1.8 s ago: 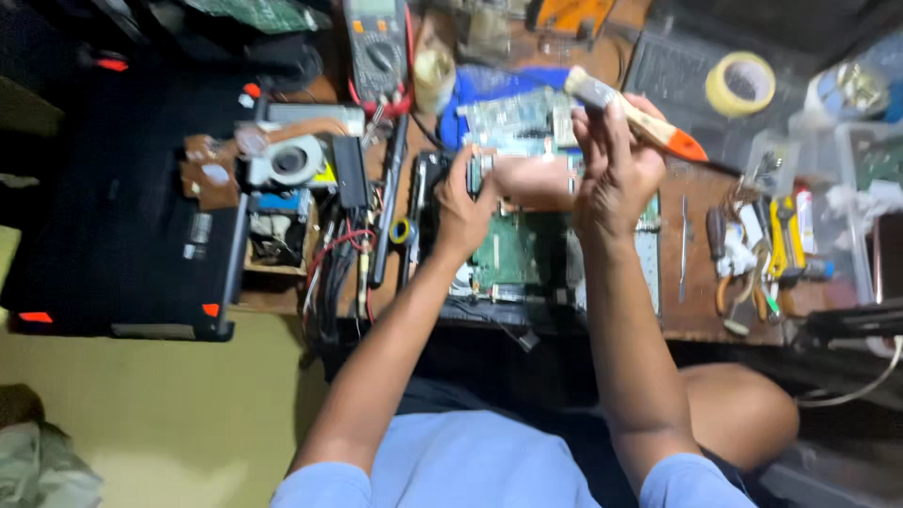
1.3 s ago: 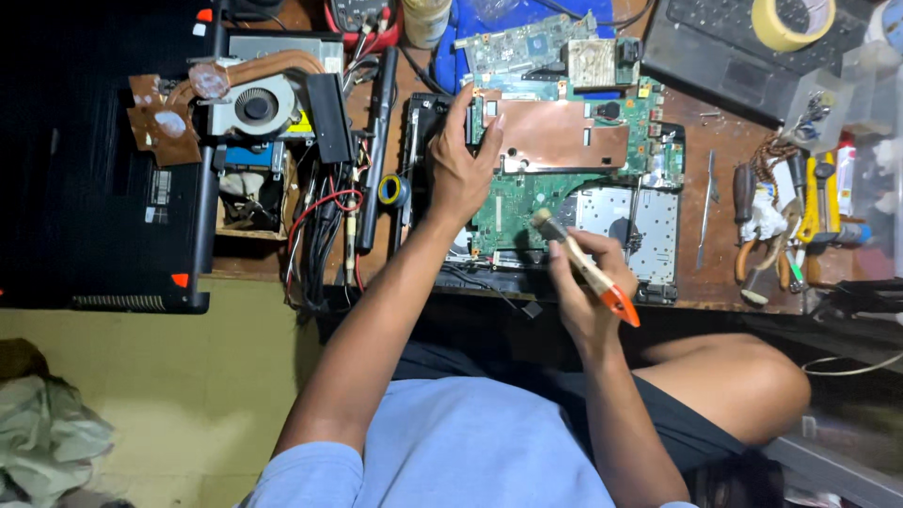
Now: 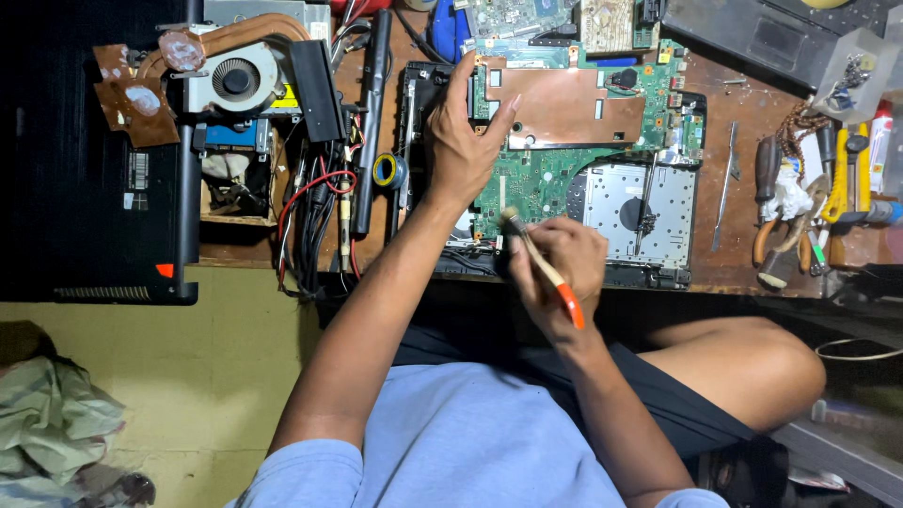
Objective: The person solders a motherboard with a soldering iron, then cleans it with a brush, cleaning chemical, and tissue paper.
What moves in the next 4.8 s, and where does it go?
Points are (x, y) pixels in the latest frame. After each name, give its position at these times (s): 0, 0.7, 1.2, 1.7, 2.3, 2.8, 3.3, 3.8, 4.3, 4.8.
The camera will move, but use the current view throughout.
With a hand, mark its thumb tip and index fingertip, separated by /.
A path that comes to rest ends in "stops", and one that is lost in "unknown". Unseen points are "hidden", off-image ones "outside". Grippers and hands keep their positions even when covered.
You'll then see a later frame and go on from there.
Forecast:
wooden brush with orange-tipped handle: (543, 265) (550, 265) (557, 259) (565, 257) (575, 245) (581, 237) (587, 235) (583, 238) (591, 236) (593, 230)
right hand: (513, 244)/(529, 241) (529, 233)/(544, 237) (533, 228)/(548, 224) (529, 234)/(542, 236) (549, 210)/(543, 223) (556, 211)/(568, 212) (566, 206)/(578, 208) stops

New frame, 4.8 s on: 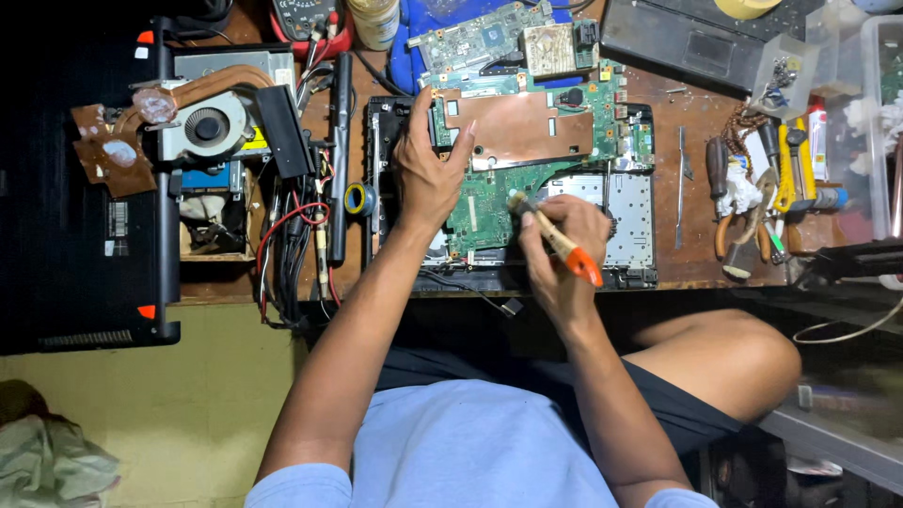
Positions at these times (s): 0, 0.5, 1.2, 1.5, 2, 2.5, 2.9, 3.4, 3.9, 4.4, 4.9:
wooden brush with orange-tipped handle: (556, 238) (565, 232) (552, 241) (559, 235) (544, 250) (553, 248) (552, 251) (554, 252) (554, 252) (512, 270) (499, 276)
right hand: (526, 220)/(534, 220) (524, 220)/(534, 223) (512, 227)/(525, 224) (515, 229)/(526, 228) (511, 230)/(521, 224) (521, 230)/(531, 223) (519, 231)/(533, 222) (522, 231)/(535, 222) (522, 228)/(529, 215) (486, 244)/(494, 231) (481, 242)/(488, 231)

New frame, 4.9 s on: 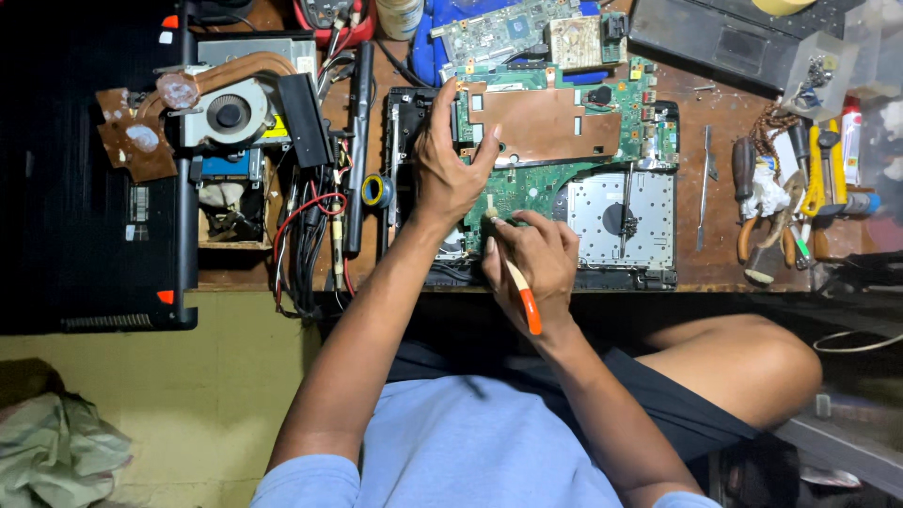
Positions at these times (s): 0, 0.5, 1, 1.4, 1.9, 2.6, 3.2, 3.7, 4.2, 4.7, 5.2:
wooden brush with orange-tipped handle: (515, 272) (550, 257) (593, 237) (601, 243) (591, 246) (578, 248) (571, 243) (561, 224) (562, 217) (567, 218) (570, 220)
right hand: (498, 237)/(505, 226) (532, 227)/(539, 218) (556, 217)/(563, 209) (577, 216)/(585, 205) (565, 221)/(573, 205) (552, 221)/(562, 208) (547, 217)/(553, 210) (537, 194)/(548, 183) (541, 185)/(553, 176) (539, 191)/(550, 183) (533, 198)/(536, 188)

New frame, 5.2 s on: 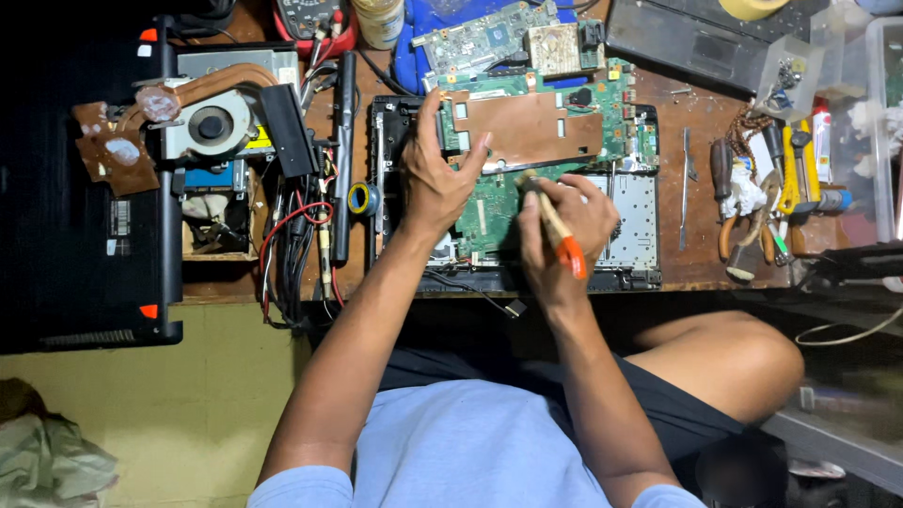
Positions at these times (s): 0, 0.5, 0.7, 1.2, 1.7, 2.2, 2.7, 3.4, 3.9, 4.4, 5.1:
wooden brush with orange-tipped handle: (555, 224) (548, 229) (535, 236) (579, 222) (576, 227) (557, 226) (526, 243) (524, 232) (528, 238) (525, 239) (510, 242)
left hand: (485, 136)/(432, 91) (486, 137)/(434, 92) (488, 137)/(436, 91) (486, 138)/(432, 91) (484, 138)/(432, 91) (483, 137)/(431, 92) (484, 134)/(435, 92) (471, 130)/(434, 92) (471, 128)/(442, 98) (470, 130)/(443, 102) (471, 132)/(443, 108)
right hand: (518, 204)/(520, 194) (518, 204)/(527, 194) (520, 204)/(527, 191) (550, 193)/(561, 182) (554, 200)/(564, 190) (524, 203)/(531, 191) (509, 210)/(517, 198) (495, 204)/(505, 197) (491, 218)/(498, 203) (504, 208)/(515, 197) (490, 208)/(499, 195)

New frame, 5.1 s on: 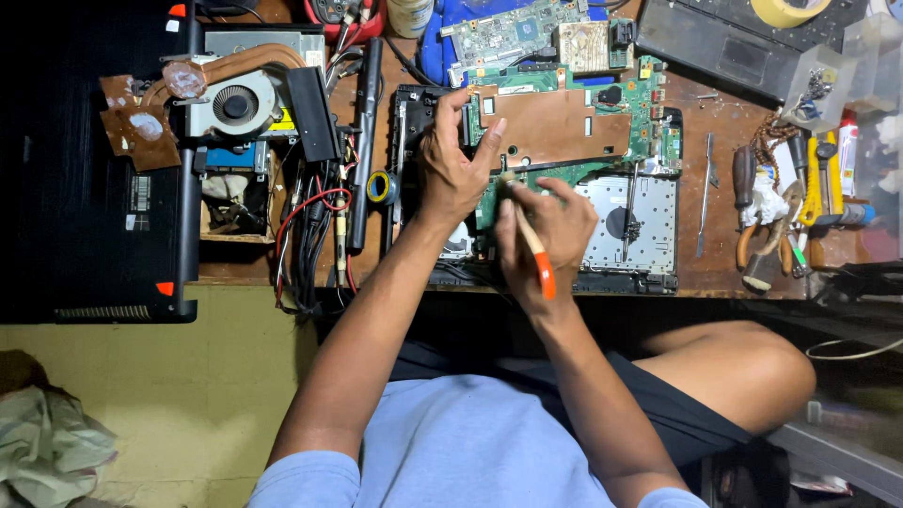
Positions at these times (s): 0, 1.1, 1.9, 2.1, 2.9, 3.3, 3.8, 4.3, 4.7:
wooden brush with orange-tipped handle: (531, 237) (533, 246) (524, 250) (541, 241) (522, 275) (549, 254) (519, 267) (556, 261) (529, 275)
right hand: (512, 202)/(522, 189) (513, 216)/(522, 205) (502, 219)/(512, 207) (514, 213)/(523, 204) (497, 242)/(503, 228) (515, 234)/(520, 220) (495, 234)/(497, 221) (537, 230)/(547, 220) (512, 238)/(517, 228)

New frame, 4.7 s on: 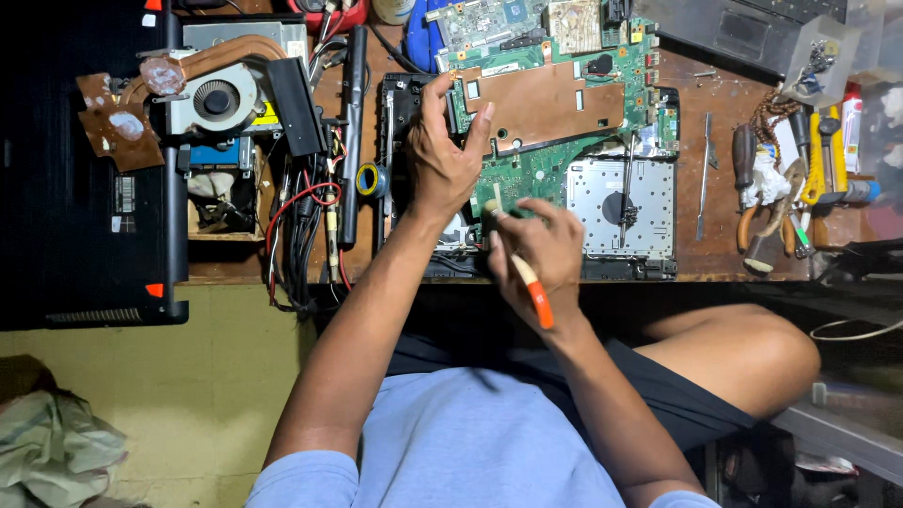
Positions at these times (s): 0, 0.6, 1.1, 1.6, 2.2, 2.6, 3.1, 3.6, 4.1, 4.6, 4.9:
wooden brush with orange-tipped handle: (522, 265) (538, 260) (548, 266) (564, 259) (546, 269) (529, 283) (558, 269) (555, 273) (577, 249) (586, 248) (633, 245)
right hand: (503, 229)/(508, 218) (520, 228)/(532, 216) (530, 232)/(537, 220) (532, 235)/(541, 225) (524, 234)/(534, 224) (508, 246)/(513, 233) (525, 243)/(535, 233) (541, 236)/(547, 238) (556, 220)/(564, 212) (559, 224)/(562, 216) (609, 215)/(617, 207)

